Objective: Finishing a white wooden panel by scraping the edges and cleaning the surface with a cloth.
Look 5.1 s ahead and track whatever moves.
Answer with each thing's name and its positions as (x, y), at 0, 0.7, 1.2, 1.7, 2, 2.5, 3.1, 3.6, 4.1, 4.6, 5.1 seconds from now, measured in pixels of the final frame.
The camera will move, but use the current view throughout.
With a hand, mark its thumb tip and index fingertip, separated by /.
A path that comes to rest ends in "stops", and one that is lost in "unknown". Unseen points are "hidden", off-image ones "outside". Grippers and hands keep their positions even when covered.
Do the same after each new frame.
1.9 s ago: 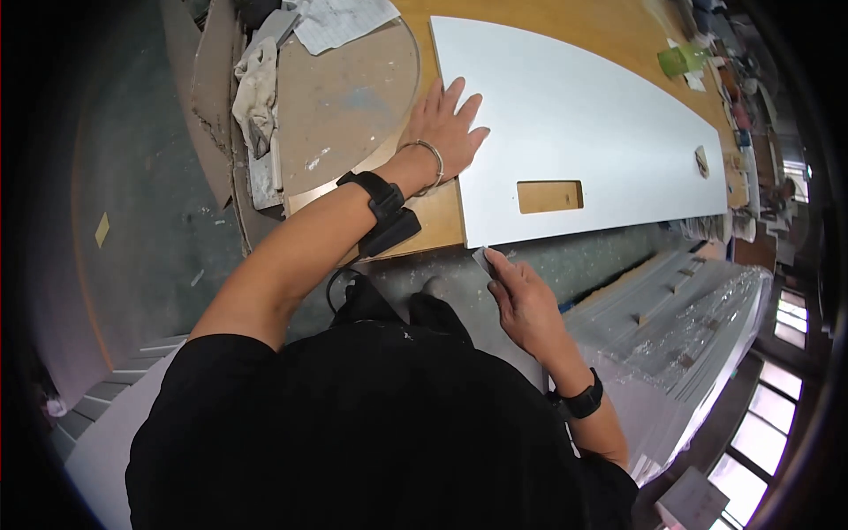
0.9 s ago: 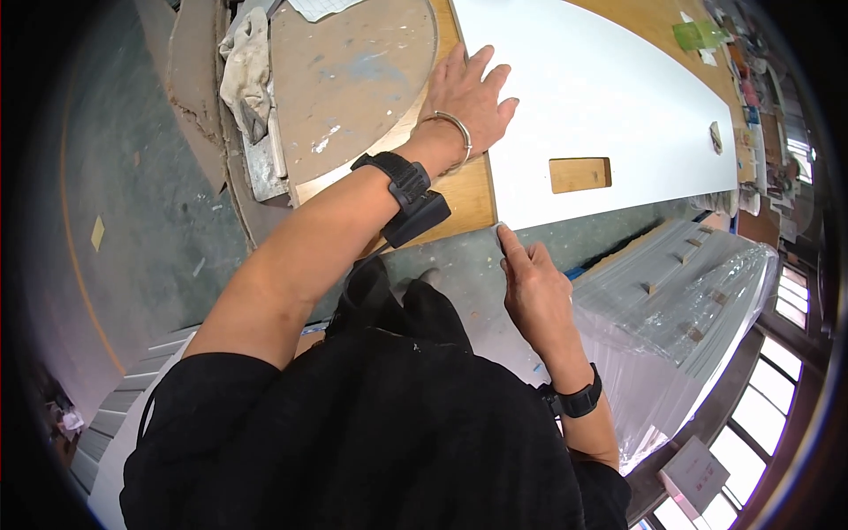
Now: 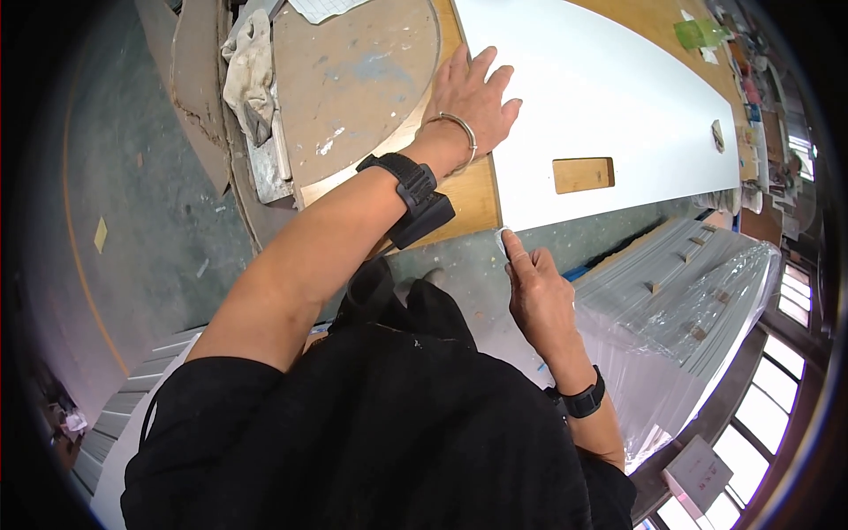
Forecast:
metal scraper with blue handle: (506, 248) (508, 248) (502, 245) (507, 248) (505, 248) (526, 257) (516, 242) (534, 235) (520, 240) (506, 215) (508, 254)
right hand: (517, 269)/(508, 234) (519, 268)/(511, 236) (514, 268)/(508, 235) (512, 267)/(507, 234) (515, 269)/(509, 236) (523, 274)/(524, 242) (529, 248)/(519, 232) (539, 254)/(545, 215) (528, 252)/(522, 226) (522, 235)/(520, 198) (516, 278)/(512, 247)

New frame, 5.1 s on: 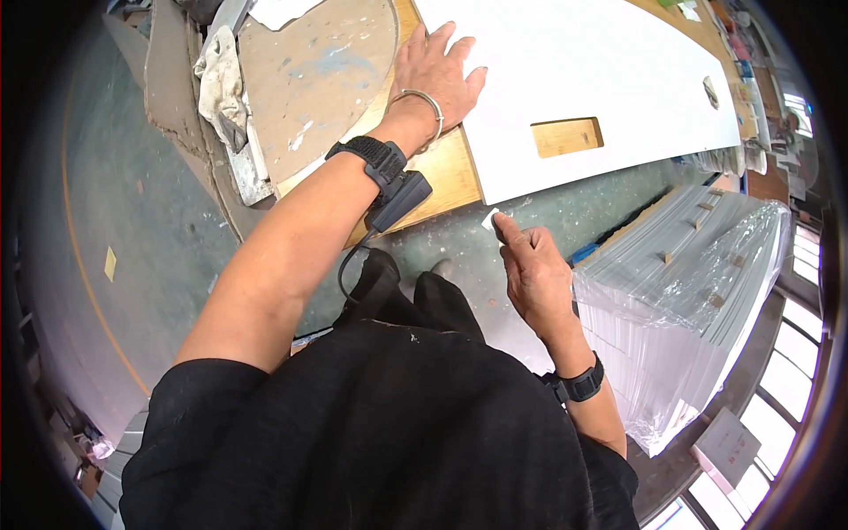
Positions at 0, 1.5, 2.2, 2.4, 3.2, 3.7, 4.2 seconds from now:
metal scraper with blue handle: (497, 228) (516, 203) (519, 205) (510, 207) (496, 180) (524, 202) (586, 289)
right hand: (509, 252)/(500, 220) (499, 216)/(532, 170) (522, 222)/(511, 201) (518, 223)/(506, 201) (512, 187)/(507, 151) (507, 221)/(541, 167) (581, 293)/(599, 269)

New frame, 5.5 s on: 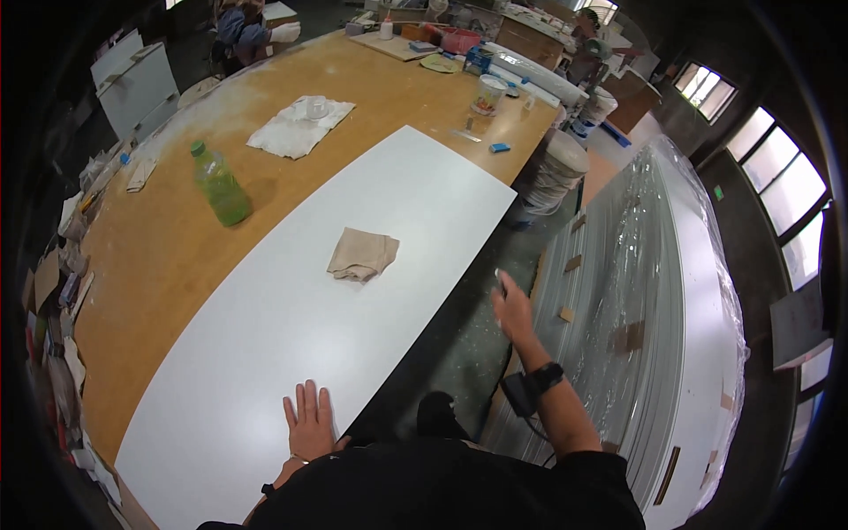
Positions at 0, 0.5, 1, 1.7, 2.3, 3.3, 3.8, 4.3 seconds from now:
white wooden panel: (318, 311) (318, 311) (318, 311) (318, 311) (337, 355) (265, 357) (188, 287) (258, 364)
metal scraper with blue handle: (501, 285) (537, 173) (475, 149) stops
folded beige cloth: (362, 254) (362, 254) (353, 261) (420, 308) (386, 196) hidden hidden hidden
left hand: (348, 439)/(321, 392) (330, 413)/(298, 393) (334, 421)/(305, 395) (342, 414)/(330, 388) (357, 464)/(339, 440) (266, 408)/(258, 383) (114, 272)/(88, 312) (181, 297)/(168, 328)
right hand: (493, 291)/(498, 273) (521, 176)/(519, 171) (366, 278)/(336, 232) (430, 324)/(410, 298) (379, 209)/(377, 193) (353, 234)/(344, 229) (186, 322)/(182, 320) (350, 184)/(346, 181)

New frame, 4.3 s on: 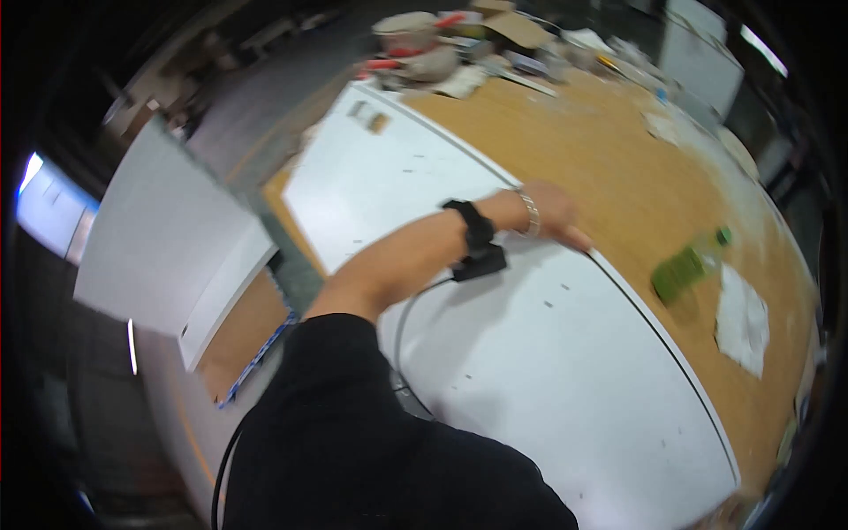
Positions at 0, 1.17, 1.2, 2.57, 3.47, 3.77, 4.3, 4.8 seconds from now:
white wooden panel: (517, 325) (572, 395) stops
metal scraper with blue handle: (697, 518) (697, 518) (697, 518) (697, 518) (697, 518) (697, 518) (697, 515) outside
folded beige cloth: hidden (631, 486) (641, 472) (597, 489) (595, 487) outside (686, 467) (686, 467)
left hand: (583, 250)/(546, 230) (521, 241)/(507, 230) (525, 243)/(517, 227) (591, 368)/(605, 325) (613, 379)/(612, 334) (619, 389)/(617, 344) (626, 395)/(622, 358) (627, 390)/(624, 353)
right hand: (689, 406)/(692, 400) (619, 500)/(645, 491) (632, 488)/(658, 478) (582, 510)/(609, 505) (600, 520)/(618, 508) outside (691, 511)/(705, 504) outside

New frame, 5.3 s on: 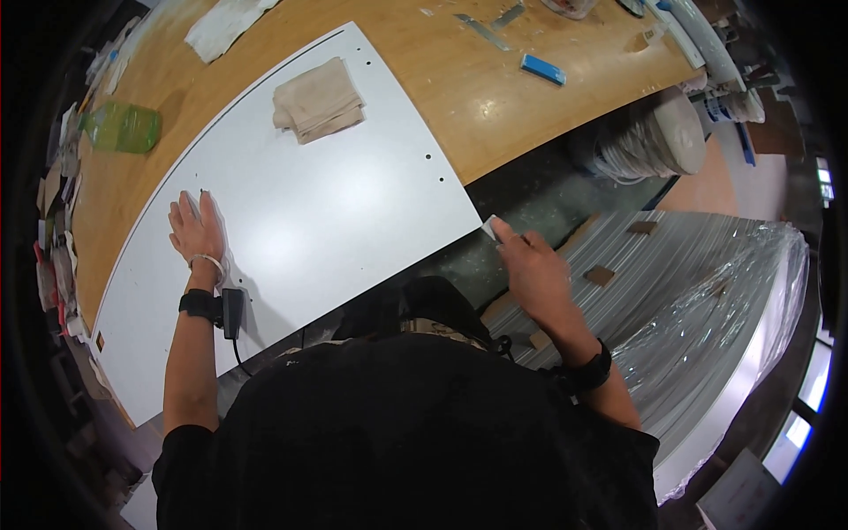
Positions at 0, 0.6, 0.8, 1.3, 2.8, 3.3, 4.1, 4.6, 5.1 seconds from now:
metal scraper with blue handle: (496, 233) (504, 249) (493, 215) (508, 114) (492, 88) stops
folded beige cloth: (318, 101) (318, 101) (318, 101) (318, 101) (216, 157) (358, 36) (427, 220) (217, 277) (159, 218)
right hand: (504, 253)/(499, 224) (525, 269)/(510, 238) (521, 249)/(505, 214) (516, 138)/(512, 104) (240, 170)/(233, 149) (341, 54)/(358, 30) (421, 250)/(434, 214) (238, 288)/(226, 262) (167, 221)/(159, 206)

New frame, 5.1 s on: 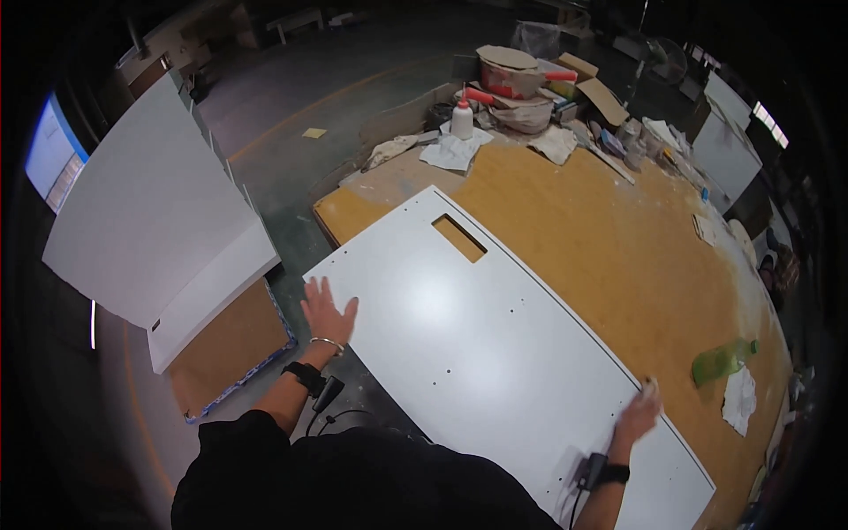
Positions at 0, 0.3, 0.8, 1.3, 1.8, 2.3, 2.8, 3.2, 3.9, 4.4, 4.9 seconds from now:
white wooden panel: (530, 384) (530, 398) (563, 411) (572, 405) (585, 406) (583, 425) (532, 386) (504, 356) (517, 393) hidden hidden
folded beige cloth: (648, 394) (525, 257) (335, 300) (325, 254) (321, 279) (584, 443) (376, 355) outside (611, 393) outside outside
left hand: (351, 302)/(324, 280) (341, 307)/(337, 313) (344, 329)/(358, 326) (350, 340)/(360, 341) (323, 301)/(334, 287) (330, 282)/(337, 276) (331, 264)/(342, 268) (359, 292)/(365, 298) (345, 289)/(355, 290) unknown
right hand: (641, 399)/(653, 388) (515, 270)/(529, 250) (356, 331)/(343, 304) (349, 285)/(341, 257) (339, 323)/(329, 286) (580, 433)/(597, 431) (361, 373)/(369, 345) outside (583, 390)/(601, 378) outside outside

